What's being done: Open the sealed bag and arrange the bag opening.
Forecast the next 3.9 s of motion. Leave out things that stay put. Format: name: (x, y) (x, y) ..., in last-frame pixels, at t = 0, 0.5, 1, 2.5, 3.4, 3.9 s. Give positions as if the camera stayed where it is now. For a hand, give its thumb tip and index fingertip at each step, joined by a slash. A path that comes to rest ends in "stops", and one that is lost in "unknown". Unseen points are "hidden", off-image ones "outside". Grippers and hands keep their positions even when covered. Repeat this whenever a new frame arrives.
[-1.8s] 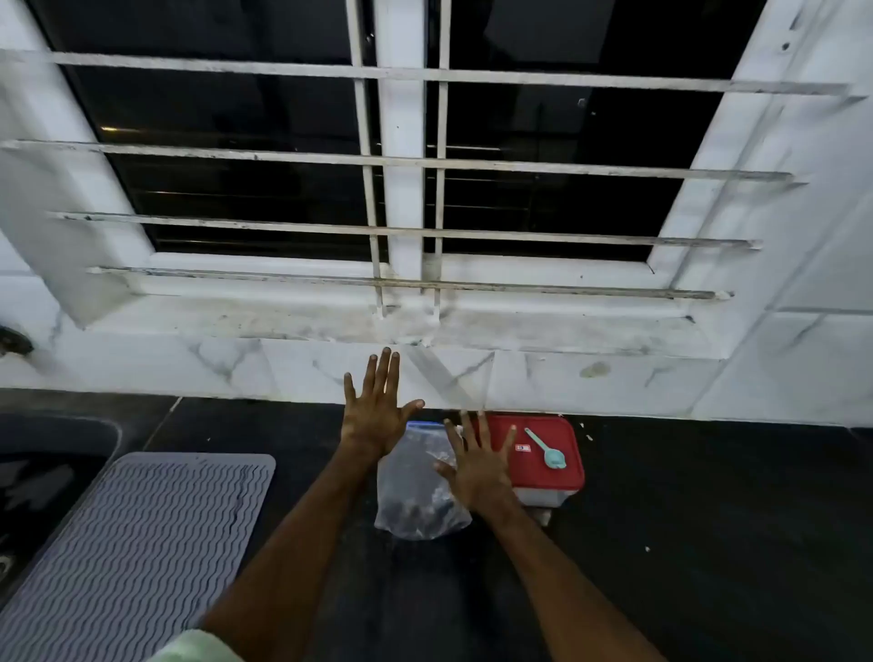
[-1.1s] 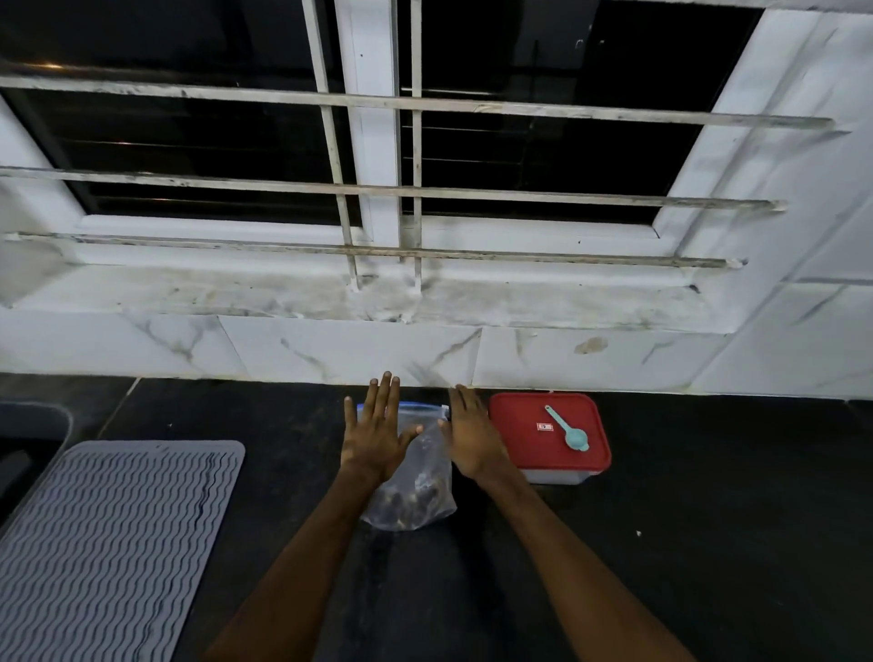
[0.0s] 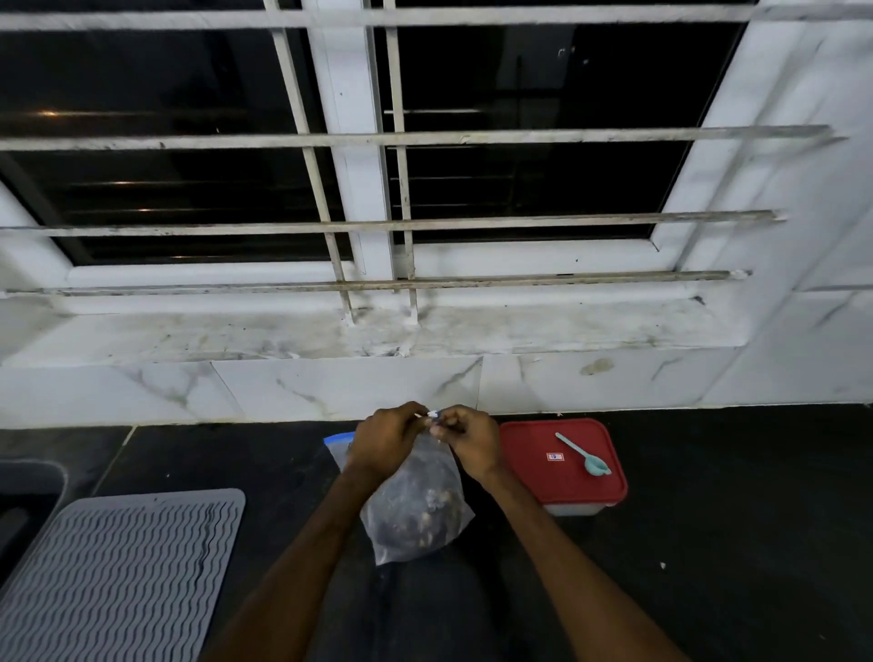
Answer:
clear zip bag with blue seal: (412, 494) (415, 508) (440, 475) (429, 505) (443, 519) (409, 467)
left hand: (427, 415)/(425, 414) (439, 431)/(432, 427) (376, 452)/(376, 433) (416, 456)/(418, 467) (423, 472)/(445, 483) (376, 438)/(396, 448)
right hand: (433, 434)/(434, 424) (447, 432)/(445, 432) (490, 413)/(485, 415) (434, 443)/(432, 458) (433, 442)/(427, 464) (420, 445)/(453, 440)

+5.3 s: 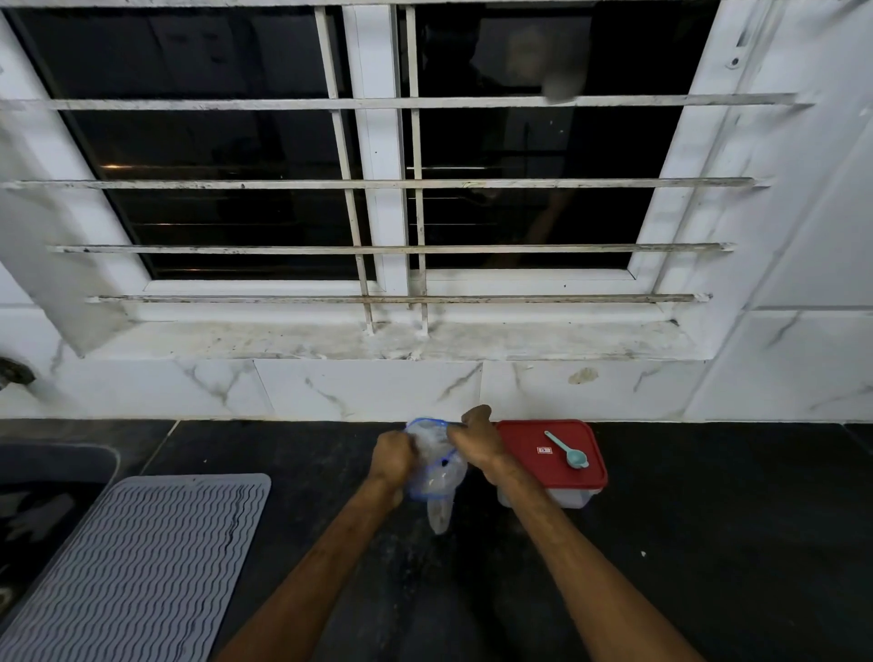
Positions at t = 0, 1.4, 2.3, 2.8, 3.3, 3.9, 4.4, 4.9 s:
clear zip bag with blue seal: (435, 467) (418, 447) (423, 464) (418, 467) (408, 475) (423, 514) (423, 512) (404, 502)
left hand: (419, 449)/(424, 459) (396, 431)/(399, 445) (413, 424)/(411, 443) (394, 460)/(408, 450) (394, 451)/(394, 462) (410, 480)/(405, 475) (415, 476)/(427, 485) (389, 473)/(395, 498)
right hand: (453, 435)/(463, 422) (424, 431)/(445, 413) (430, 426)/(435, 436) (448, 442)/(446, 455) (414, 472)/(428, 458) (429, 476)/(422, 472) (433, 477)/(446, 491) (433, 496)/(431, 506)

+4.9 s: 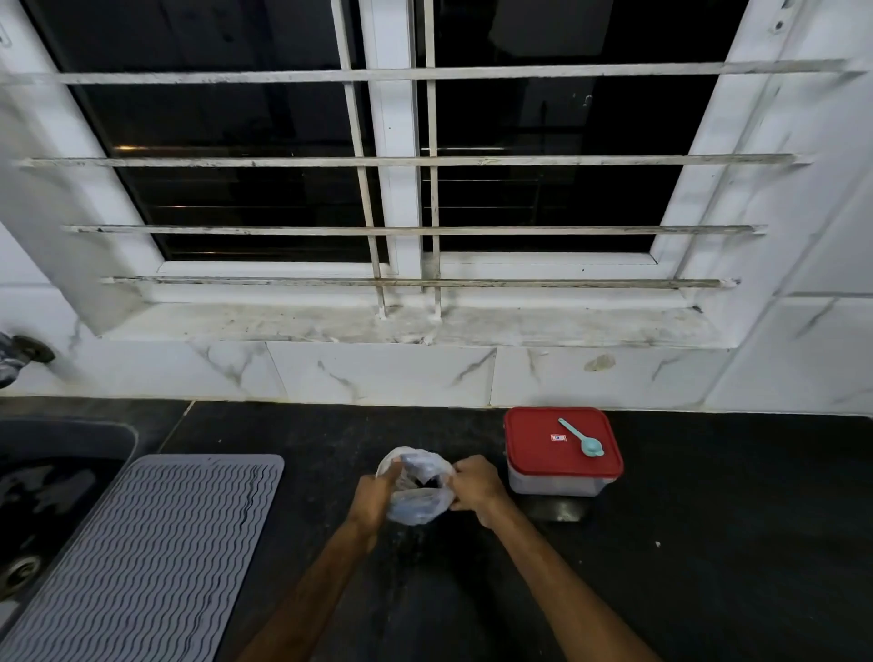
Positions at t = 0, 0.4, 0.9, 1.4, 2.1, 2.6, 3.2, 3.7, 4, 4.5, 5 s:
clear zip bag with blue seal: (416, 486) (428, 504) (419, 507) (417, 497) (418, 501) (420, 500) (423, 503) (418, 502) (423, 505) (421, 500) (419, 498)
left hand: (401, 457)/(407, 482) (430, 493)/(414, 466) (394, 466)/(408, 495) (402, 474)/(403, 460) (400, 484)/(402, 478) (407, 481)/(406, 477) (408, 479)/(416, 473) (398, 485)/(410, 473) (417, 481)/(412, 485) (415, 482)/(408, 475) (407, 490)/(409, 474)
right hand: (445, 481)/(443, 491) (446, 467)/(446, 474) (439, 482)/(436, 489) (434, 470)/(438, 474) (427, 480)/(439, 474) (438, 469)/(438, 468) (443, 477)/(442, 475) (433, 474)/(434, 467) (438, 476)/(436, 471) (430, 472)/(432, 470) (439, 477)/(434, 474)

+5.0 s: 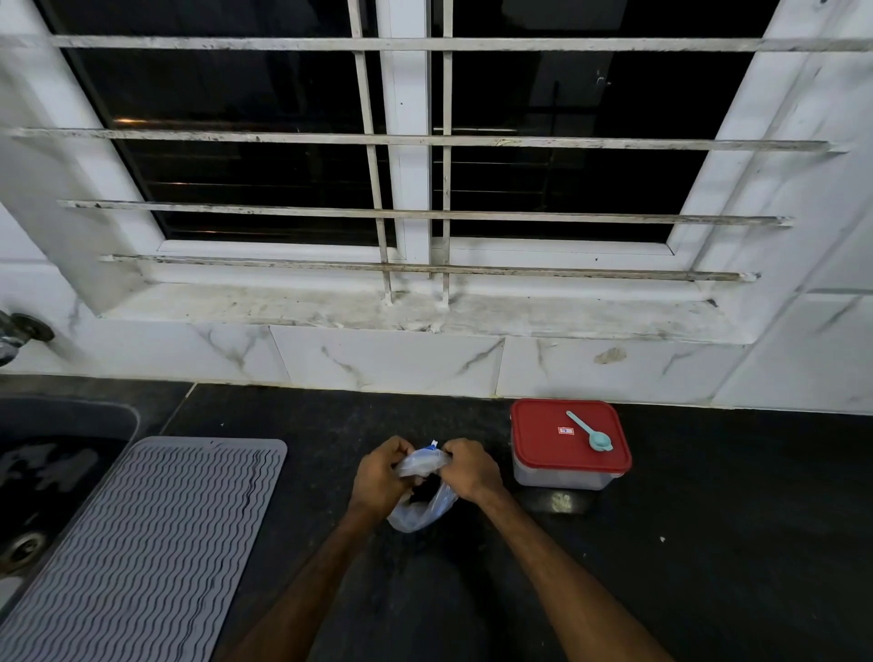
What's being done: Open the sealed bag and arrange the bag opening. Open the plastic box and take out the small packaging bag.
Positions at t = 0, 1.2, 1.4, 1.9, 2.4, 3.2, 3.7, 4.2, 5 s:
clear zip bag with blue seal: (424, 489) (427, 489) (422, 490) (419, 484) (415, 477) (402, 477) (393, 474) stops
red plastic lid: (570, 435) (570, 435) (570, 435) (570, 435) (570, 435) (570, 435) (570, 435) (550, 455) (540, 460)
clear plastic box: (566, 474) (566, 474) (566, 474) (566, 474) (566, 474) (566, 474) (566, 474) (552, 498) (532, 503)
small light blue scoop: (592, 434) (592, 434) (592, 434) (592, 434) (592, 434) (592, 434) (581, 431) (620, 455) (617, 518)
left hand: (412, 479)/(414, 464) (430, 500)/(422, 463) (404, 475)/(409, 464) (401, 468)/(398, 457) (393, 466)/(390, 452) (397, 471)/(371, 453) (494, 452)/(473, 413) (491, 460)/(480, 470) (487, 474)/(475, 467)
right hand: (444, 467)/(439, 464) (442, 467)/(443, 465) (427, 468)/(438, 465) (447, 476)/(453, 482) (442, 477)/(448, 467) (470, 438)/(473, 428) (575, 443)/(588, 425) (608, 465)/(616, 453) (539, 459)/(541, 444)

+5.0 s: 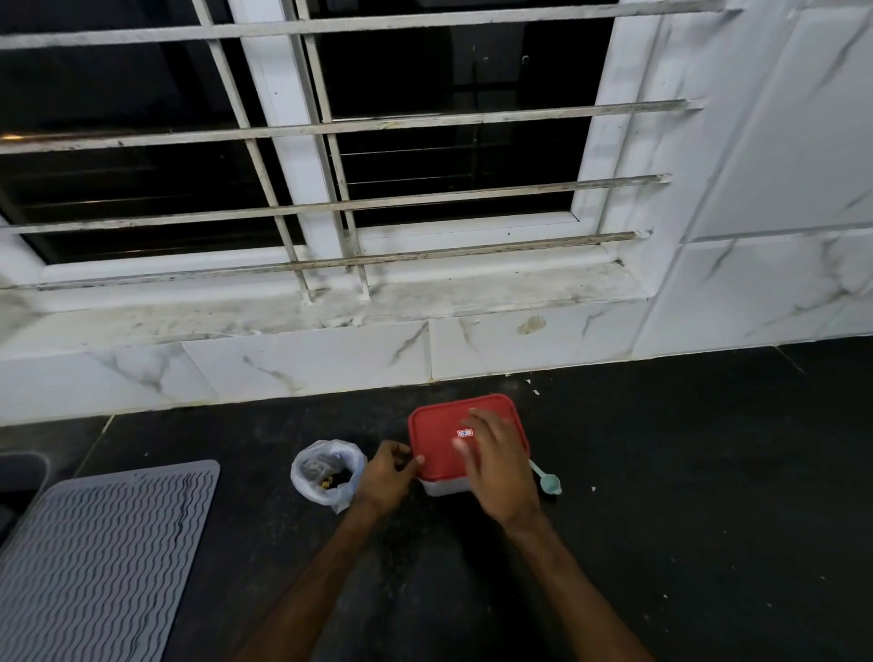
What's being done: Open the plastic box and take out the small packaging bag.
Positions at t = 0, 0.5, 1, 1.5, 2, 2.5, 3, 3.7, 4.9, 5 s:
red plastic lid: (467, 435) (467, 438) (470, 437) (495, 364) (570, 481) (538, 540) (527, 548) stops
clear plastic box: (460, 478) (473, 475) (455, 465) (459, 451) (460, 450) (473, 449) (475, 450) (482, 452) stops
small white pouch: hidden hidden hidden (466, 452) (466, 452) (466, 452) (461, 452) (497, 438) (419, 418) (420, 421)
left hand: (419, 457)/(407, 452) (436, 472)/(419, 430) (448, 491)/(430, 457) (444, 487)/(421, 454) (444, 485)/(421, 458) (438, 473)/(432, 461) (431, 470)/(427, 474) (435, 460)/(423, 456) (398, 424)/(398, 435) (395, 422)/(381, 422)
right hand: (458, 435)/(464, 420) (422, 488)/(445, 477) (428, 452)/(436, 430) (522, 343)/(513, 352) (626, 488)/(622, 488) (593, 539)/(615, 545) (460, 449)/(482, 437) (499, 424)/(501, 430) (446, 415)/(441, 421) (448, 418)/(445, 425)

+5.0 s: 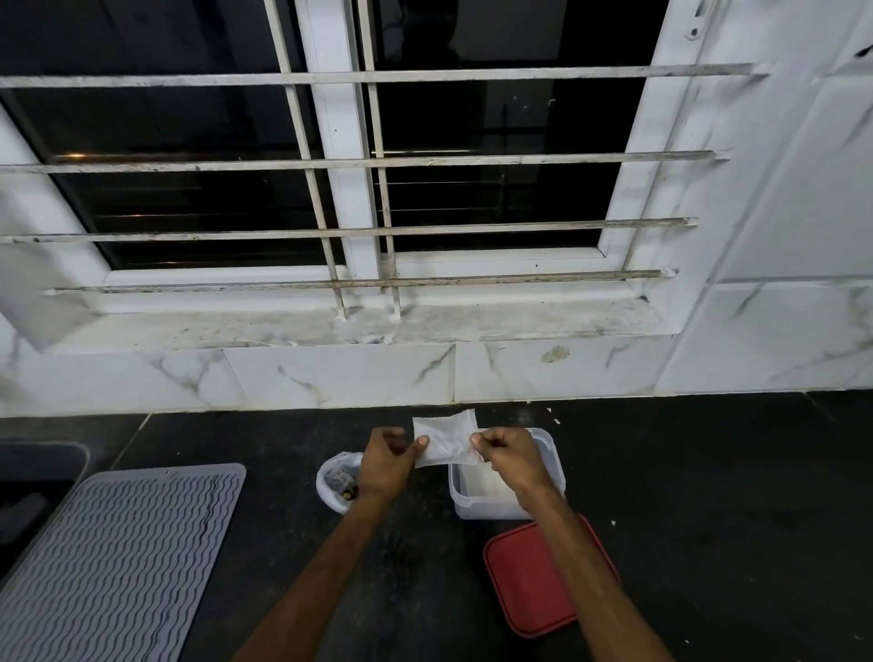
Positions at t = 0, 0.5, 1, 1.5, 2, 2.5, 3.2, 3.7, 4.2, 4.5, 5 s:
small light blue scoop: hidden hidden hidden hidden hidden hidden hidden hidden hidden (570, 479) (589, 443)
small white pouch: (446, 438) (456, 444) (455, 473) (460, 469) (449, 466) (446, 468) (427, 476) (423, 483) (442, 510) stops
left hand: (422, 437)/(407, 437) (458, 449)/(456, 463) (449, 457)/(451, 468) (446, 465)/(440, 469) (445, 459)/(441, 455) (463, 506)/(451, 434) (447, 473)/(430, 434) (442, 498)/(421, 452) (466, 526)/(446, 486) (480, 532)/(441, 479) (466, 515)/(424, 466)
right hand: (473, 438)/(470, 444) (449, 455)/(465, 470) (449, 462)/(458, 473) (474, 445)/(480, 447) (459, 453)/(448, 444) (456, 466)/(460, 453) (576, 455)/(570, 458) (550, 490)/(558, 481) (559, 491)/(563, 488) (568, 488)/(572, 486) (584, 451)/(589, 452)

